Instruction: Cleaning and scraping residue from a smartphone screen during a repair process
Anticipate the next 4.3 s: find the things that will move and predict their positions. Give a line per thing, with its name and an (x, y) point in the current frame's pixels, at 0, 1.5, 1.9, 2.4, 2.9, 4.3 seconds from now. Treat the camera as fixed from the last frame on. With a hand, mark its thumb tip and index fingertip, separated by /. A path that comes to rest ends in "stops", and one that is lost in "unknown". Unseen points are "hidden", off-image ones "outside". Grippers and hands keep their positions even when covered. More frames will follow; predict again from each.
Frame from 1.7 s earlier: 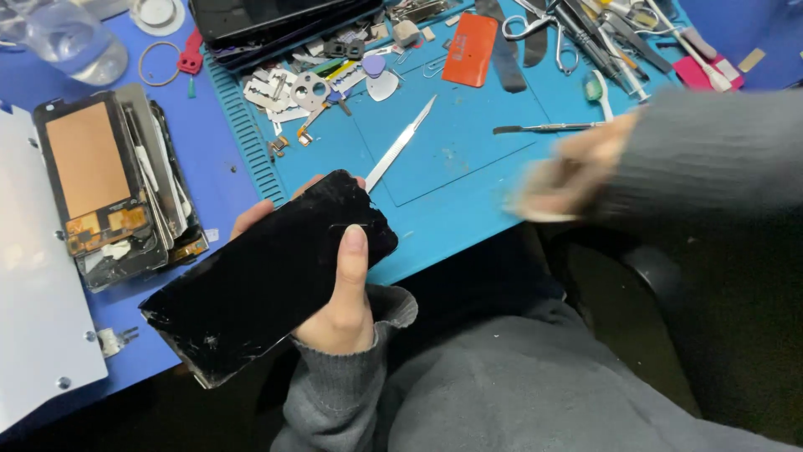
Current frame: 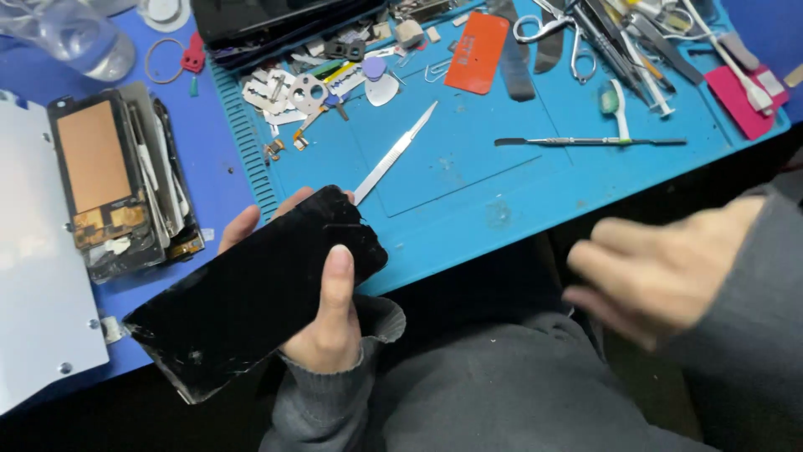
cracked black phone screen: (255, 293) (506, 197) (540, 83) (387, 112) (446, 212) (468, 209)
gray cleaning cloth: hidden (584, 270) (620, 176) (489, 161) (517, 188) (634, 229)
steel scalpel: (390, 158) (390, 158) (372, 165) (316, 182) (301, 199) (302, 199)
left hand: (334, 252)/(254, 214) (425, 243)/(432, 216) (313, 188)/(329, 208) (293, 204)/(277, 219) (295, 243)/(275, 225) (455, 252)/(398, 179)
right hand: (562, 281)/(605, 264) (562, 254)/(493, 208) (564, 178)/(522, 90) (453, 209)/(393, 98) (499, 237)/(449, 152) (583, 213)/(574, 173)

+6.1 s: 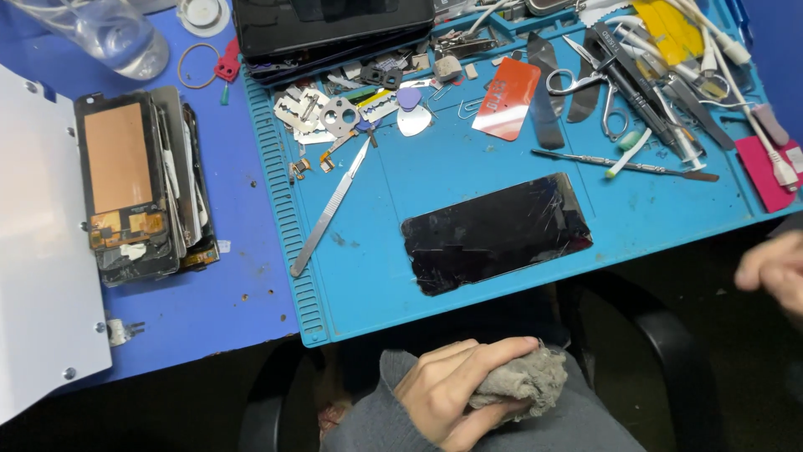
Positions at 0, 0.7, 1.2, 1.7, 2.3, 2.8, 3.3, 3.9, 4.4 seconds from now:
gray cleaning cloth: (521, 380) (531, 378) (548, 362) (402, 397) outside outside (215, 431) outside outside
clear spray bottle: (115, 34) (115, 34) (115, 34) (115, 34) outside (213, 156) outside outside outside
left hand: (528, 397)/(534, 337) (529, 395)/(537, 339) (520, 394)/(540, 335) (369, 417)/(360, 399) outside outside (205, 450)/(153, 438) outside outside

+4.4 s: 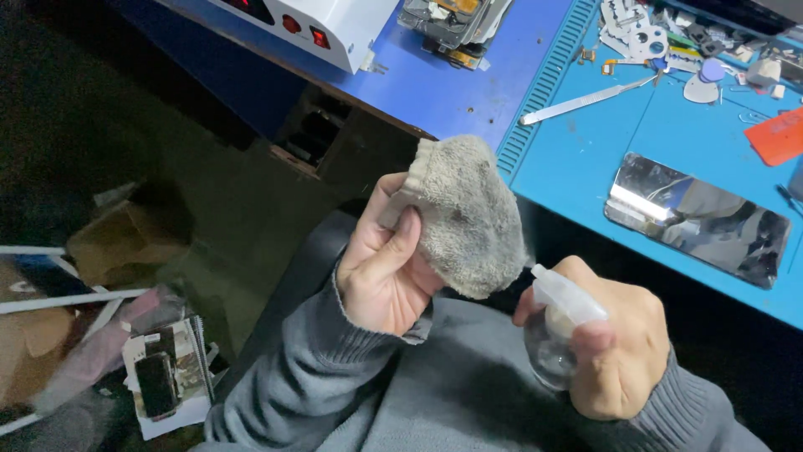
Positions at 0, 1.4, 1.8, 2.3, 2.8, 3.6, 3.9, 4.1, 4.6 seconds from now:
gray cleaning cloth: (464, 213) (438, 208) (538, 253) (704, 330) (714, 350) (715, 381) (745, 368) (777, 368) (765, 348)
clear spray bottle: (560, 330) outside outside hidden hidden hidden hidden hidden hidden
left hand: (415, 218)/(421, 187) (384, 195)/(395, 165) (534, 209)/(553, 197) (679, 329)/(676, 273) (749, 315)/(747, 295) (697, 353)/(692, 334) (675, 346)/(694, 325) (716, 353)/(728, 345) (762, 389)/(774, 394)
right hand: (593, 328)/(519, 323) outside (611, 245)/(549, 98) (760, 299)/(703, 284) outside/(693, 379) (754, 415)/(687, 398) (801, 399)/(784, 371) outside/(750, 377) unknown

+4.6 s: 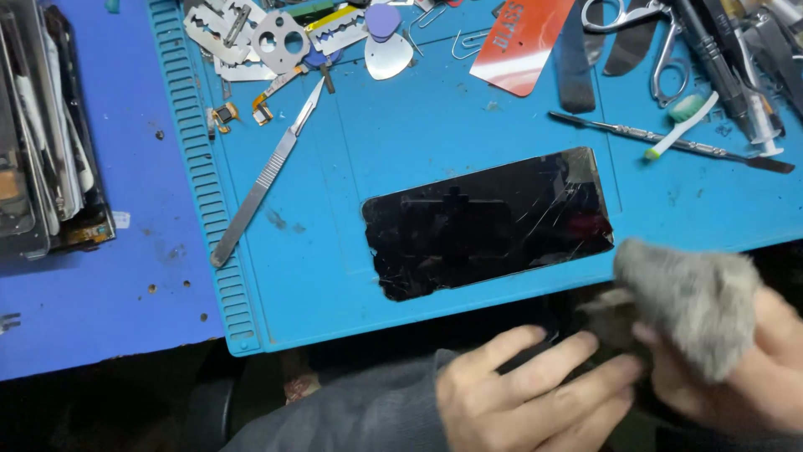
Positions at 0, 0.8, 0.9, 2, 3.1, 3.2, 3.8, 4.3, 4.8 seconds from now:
gray cleaning cloth: (604, 318) (600, 243) (577, 215) (587, 225) (592, 215) (589, 211) (607, 216) (616, 212) (603, 234)
left hand: (605, 405)/(623, 389) (526, 293)/(545, 249) (528, 292)/(546, 252) (539, 285)/(554, 256) (538, 282)/(542, 277) stops

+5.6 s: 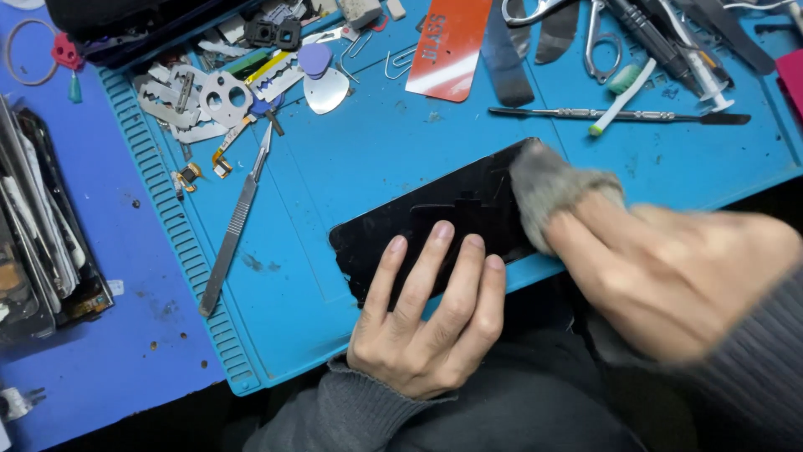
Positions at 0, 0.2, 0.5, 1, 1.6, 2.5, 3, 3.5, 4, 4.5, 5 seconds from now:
gray cleaning cloth: (558, 191) (588, 235) (565, 219) (579, 238) (536, 225) (556, 226) (518, 247) (517, 251) (534, 232) (547, 217) (577, 230)
left hand: (499, 270)/(502, 262) (501, 263)/(503, 258) (497, 268)/(503, 261) (500, 268)/(501, 258) (484, 270)/(479, 268) (460, 254)/(462, 265) (460, 263)/(461, 263) (488, 286)/(468, 268) (486, 279)/(469, 268) (493, 264)/(477, 251) (595, 204)/(556, 132)
right hand: (583, 247)/(546, 222) (597, 266)/(584, 261) (565, 256)/(575, 255) (571, 270)/(582, 261) (583, 277)/(560, 271) (589, 267)/(560, 261) (557, 283)/(525, 263) (547, 287)/(532, 269) (587, 268)/(548, 249) (587, 251)/(566, 244) (594, 253)/(594, 280)

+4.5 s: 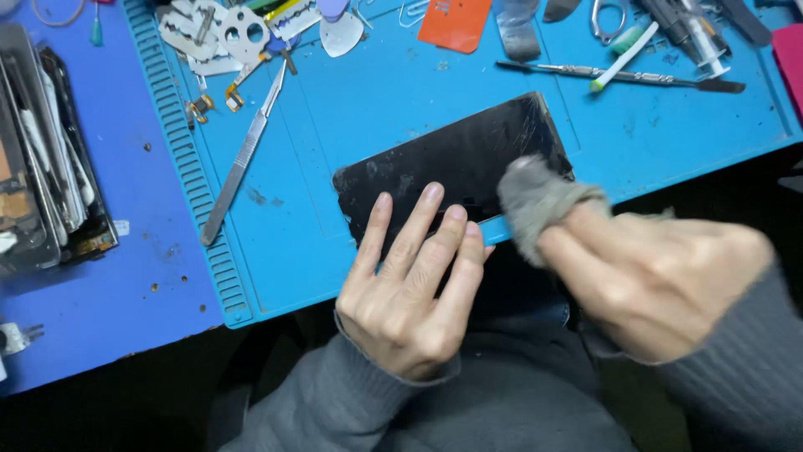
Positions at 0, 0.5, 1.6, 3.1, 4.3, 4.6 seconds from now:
gray cleaning cloth: (546, 205) (575, 216) (565, 195) (434, 209) (439, 165) (453, 163)
left hand: (494, 243)/(478, 230) (597, 180)/(563, 106) (422, 271)/(376, 223) (370, 248)/(374, 253) (355, 254)/(371, 269) (354, 252)/(372, 271)
right hand: (583, 236)/(563, 232) (591, 237)/(589, 266) (613, 233)/(530, 202) (492, 220)/(442, 218) (478, 186)/(471, 207) (476, 178)/(478, 191)

